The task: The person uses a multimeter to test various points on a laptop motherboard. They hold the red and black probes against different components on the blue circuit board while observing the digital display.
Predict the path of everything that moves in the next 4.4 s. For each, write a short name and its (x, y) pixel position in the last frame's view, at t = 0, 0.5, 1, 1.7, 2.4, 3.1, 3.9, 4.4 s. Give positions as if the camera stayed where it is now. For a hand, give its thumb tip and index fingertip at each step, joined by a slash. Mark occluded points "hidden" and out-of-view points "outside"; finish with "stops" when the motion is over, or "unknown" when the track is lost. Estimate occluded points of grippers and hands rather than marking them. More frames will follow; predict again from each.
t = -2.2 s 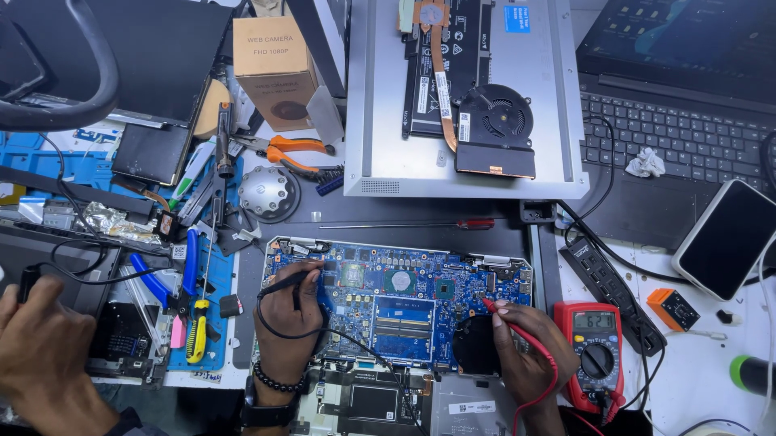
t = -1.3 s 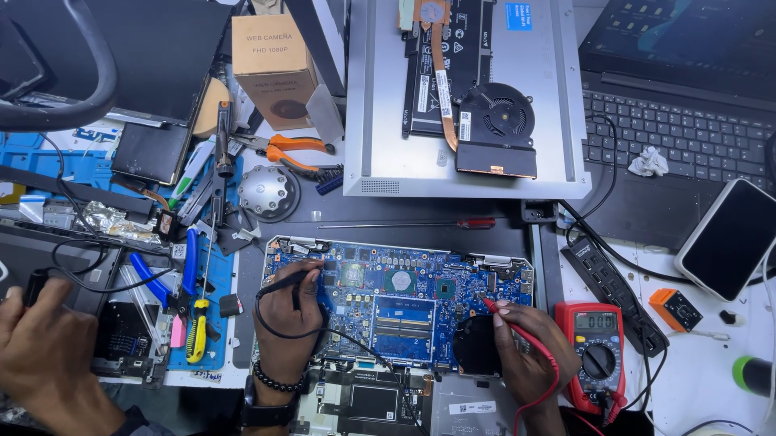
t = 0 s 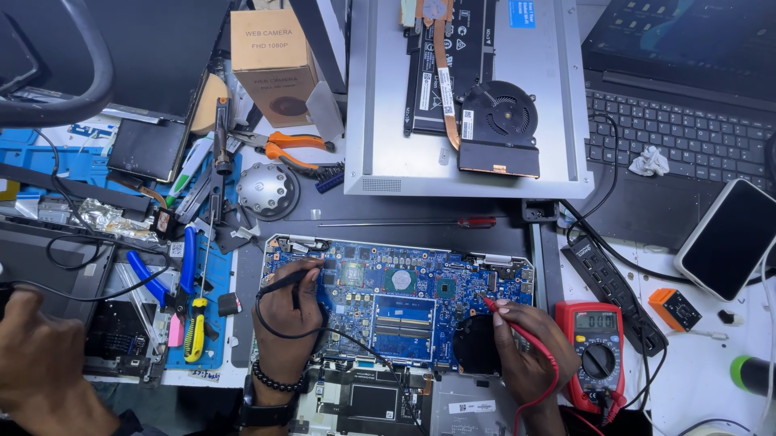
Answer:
red multimeter probe: (506, 319) (505, 318) (496, 326) stops
right hand: (498, 313)/(501, 312) (497, 314)/(501, 310) (490, 324)/(494, 319) stops

